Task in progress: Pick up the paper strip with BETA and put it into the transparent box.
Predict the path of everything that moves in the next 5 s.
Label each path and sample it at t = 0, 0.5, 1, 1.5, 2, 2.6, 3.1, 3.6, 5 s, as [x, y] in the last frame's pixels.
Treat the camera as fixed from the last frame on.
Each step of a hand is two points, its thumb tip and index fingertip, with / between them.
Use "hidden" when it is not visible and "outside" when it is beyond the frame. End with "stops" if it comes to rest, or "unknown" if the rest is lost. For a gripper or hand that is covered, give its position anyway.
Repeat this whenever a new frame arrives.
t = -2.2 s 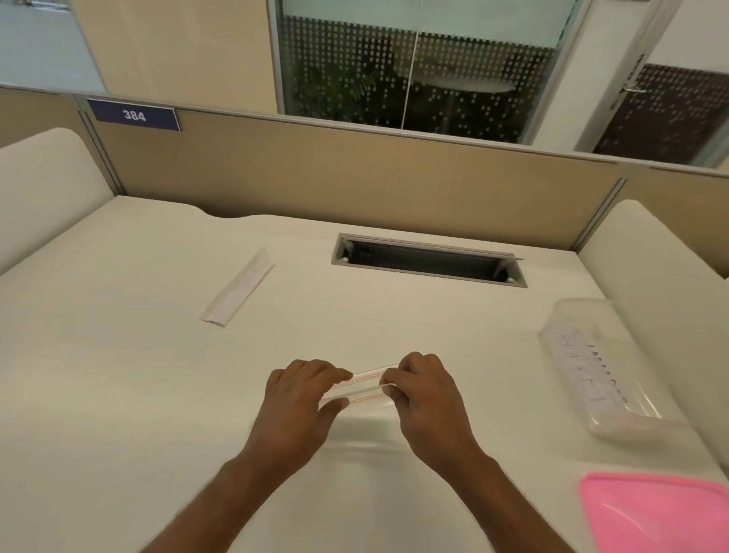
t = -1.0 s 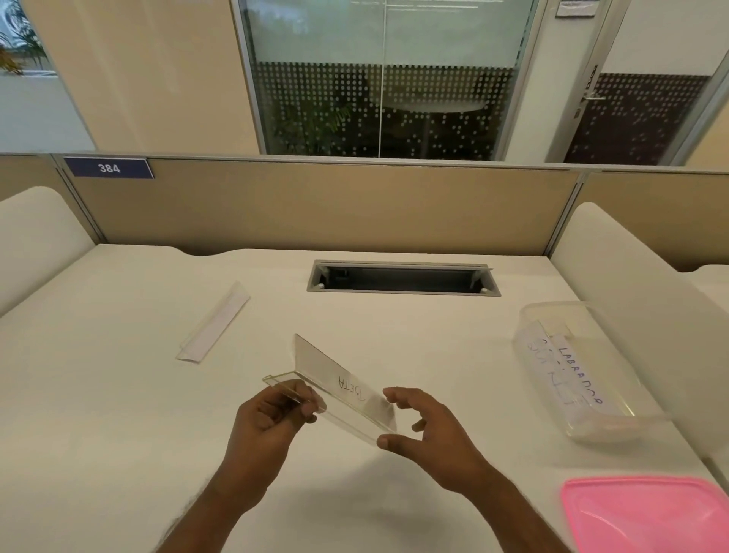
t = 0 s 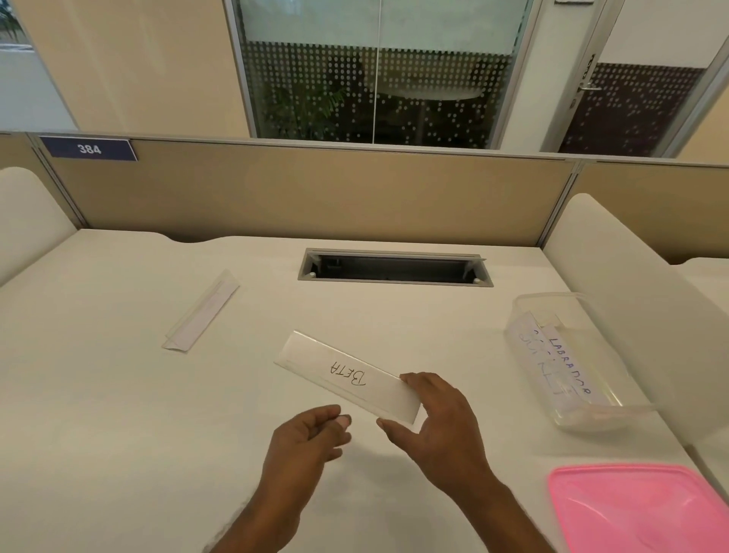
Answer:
paper strip labeled BETA in clear holder: [349, 376] [342, 386] [326, 357] [355, 341] [370, 363] [375, 361] [395, 368] [407, 372] [616, 350]
left hand: [345, 423]/[341, 412] [364, 399]/[366, 416] [357, 374]/[344, 375] [344, 393]/[323, 344] [325, 394]/[334, 340] [319, 385]/[320, 323] [330, 391]/[333, 336] [340, 393]/[344, 340] [442, 394]/[410, 358]
right hand: [380, 420]/[399, 378] [369, 426]/[387, 384] [354, 435]/[360, 391] [410, 387]/[417, 353] [400, 383]/[407, 310] [423, 389]/[429, 336] [446, 398]/[450, 340] [470, 405]/[470, 347] [626, 385]/[656, 350]

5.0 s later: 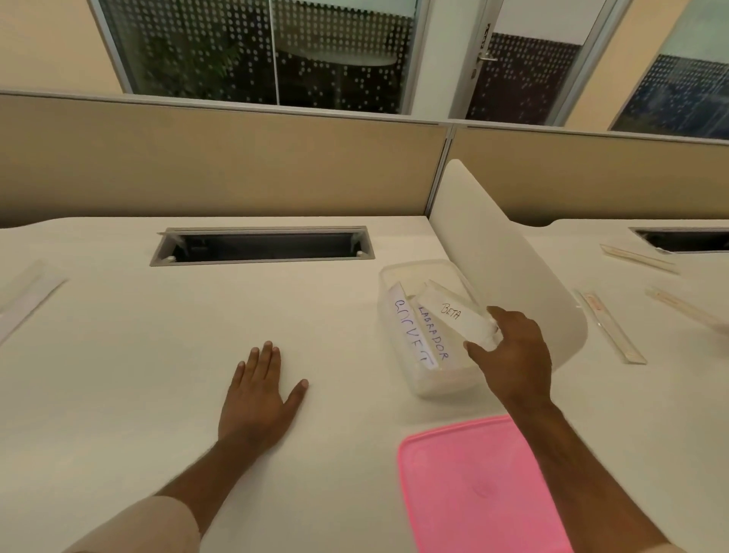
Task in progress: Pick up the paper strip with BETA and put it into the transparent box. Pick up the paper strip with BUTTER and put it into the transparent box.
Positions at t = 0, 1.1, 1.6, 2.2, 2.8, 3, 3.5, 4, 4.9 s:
paper strip labeled BETA in clear holder: [458, 315] [418, 327] stops
paper strip labeled BUTTER in clear holder: [23, 303] [23, 303] [23, 303] [20, 313] [66, 318] [86, 334] [135, 389] [196, 412] [206, 417]
left hand: [300, 378]/[270, 344] [282, 378]/[264, 351] [60, 376]/[46, 353] outside outside outside [18, 398]/[17, 387] [58, 444]/[60, 431] [56, 417]/[67, 414]
right hand: [467, 348]/[493, 311] [409, 330]/[415, 318] [152, 334]/[152, 320] [10, 322]/[9, 308] [72, 301]/[54, 297] [96, 323]/[74, 319] [159, 383]/[129, 385] [219, 404]/[195, 404] [230, 363]/[222, 378]

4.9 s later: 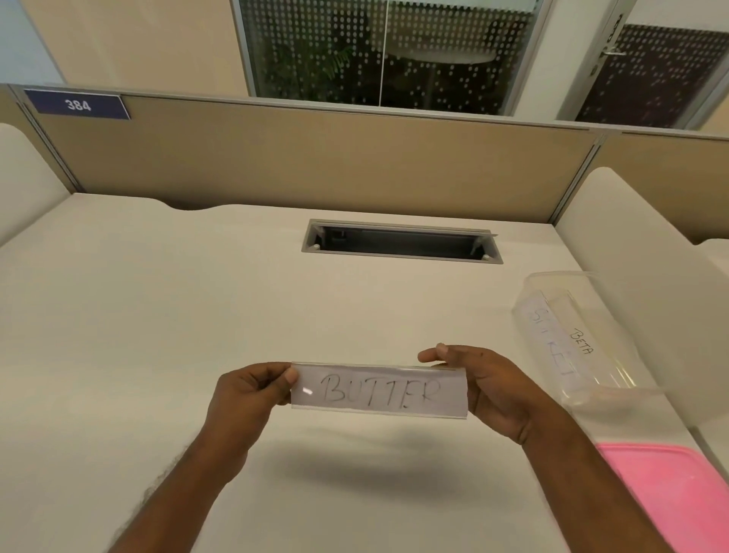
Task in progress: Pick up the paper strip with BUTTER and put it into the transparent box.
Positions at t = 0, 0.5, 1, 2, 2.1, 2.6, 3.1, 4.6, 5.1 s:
paper strip labeled BUTTER in clear holder: [379, 391] [365, 379] [372, 375] [398, 374] [400, 372] [427, 359] [459, 352] [599, 324] [591, 328]
left hand: [293, 370]/[303, 369] [286, 367]/[294, 366] [290, 364]/[298, 364] [342, 410]/[337, 352] [344, 408]/[339, 348] [371, 390]/[364, 331] [406, 372]/[399, 312] [421, 364]/[391, 329] [420, 365]/[391, 329]
right hand: [438, 347]/[420, 360] [466, 352]/[453, 363] [456, 371]/[452, 378] [484, 373]/[477, 382] [489, 372]/[482, 378] [495, 400]/[496, 322] [528, 392]/[530, 334] [608, 377]/[646, 344] [599, 383]/[621, 363]

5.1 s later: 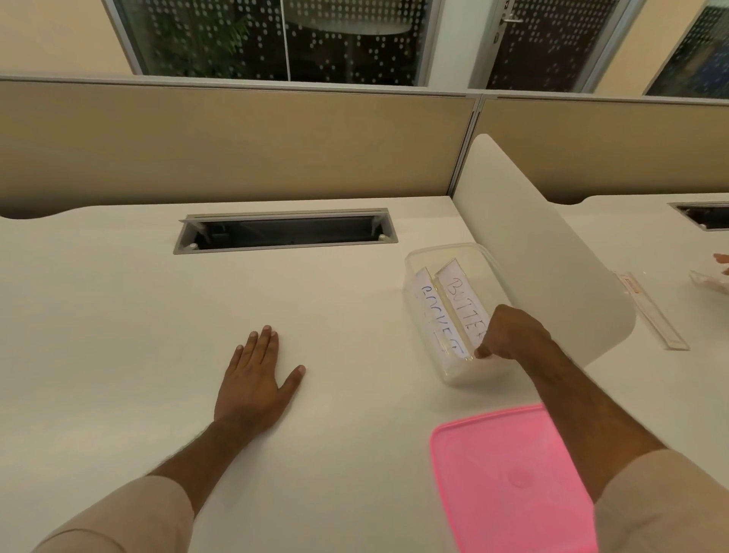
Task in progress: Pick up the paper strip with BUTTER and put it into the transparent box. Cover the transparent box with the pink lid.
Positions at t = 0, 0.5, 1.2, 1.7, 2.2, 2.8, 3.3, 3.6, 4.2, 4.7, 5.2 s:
pink plastic lid: [518, 478] [518, 478] [518, 502] [457, 522] [439, 478] [605, 372] [580, 329] [578, 311] [523, 299] [510, 297] [495, 298]
left hand: [297, 366]/[269, 331] [309, 376]/[282, 347] [443, 472]/[417, 447] [351, 453]/[361, 468] [312, 420]/[328, 424] [471, 323]/[472, 331] [471, 317]/[474, 297] [479, 309]/[470, 289] [449, 301]/[447, 286] [433, 305]/[441, 287] [431, 289]/[429, 289]
right hand: [474, 355]/[496, 332] [535, 383]/[530, 379] [552, 445]/[546, 417] [522, 441]/[520, 415] [514, 442]/[518, 413] [587, 365]/[582, 367] [571, 416]/[561, 349] [560, 319]/[562, 295] [519, 305]/[530, 299] [511, 298]/[517, 292] [507, 293]/[508, 293]

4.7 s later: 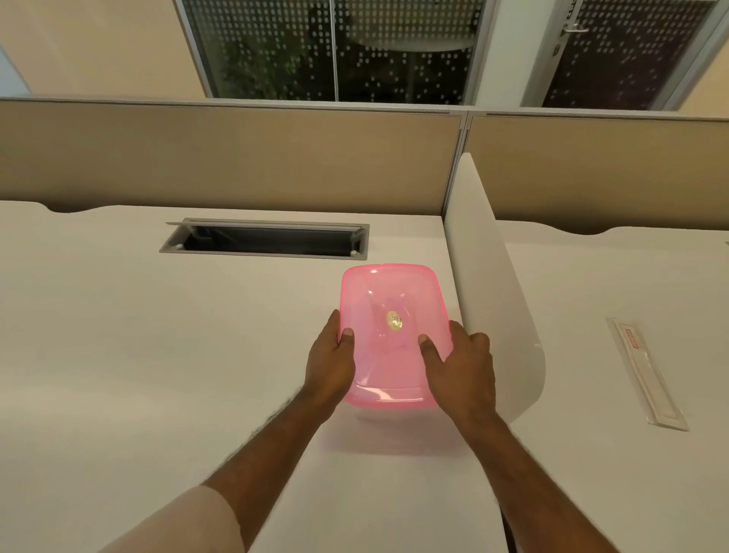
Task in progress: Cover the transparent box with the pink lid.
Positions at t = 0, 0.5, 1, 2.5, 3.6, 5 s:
left hand: [344, 328]/[356, 310] [352, 311]/[356, 311] [358, 257]/[360, 282] [360, 261]/[354, 283] [357, 259]/[355, 280] [337, 338]/[330, 363]
right hand: [425, 332]/[445, 327] [427, 326]/[438, 326] [427, 320]/[438, 327] [431, 273]/[421, 277] [430, 281]/[444, 300] [449, 334]/[444, 361]

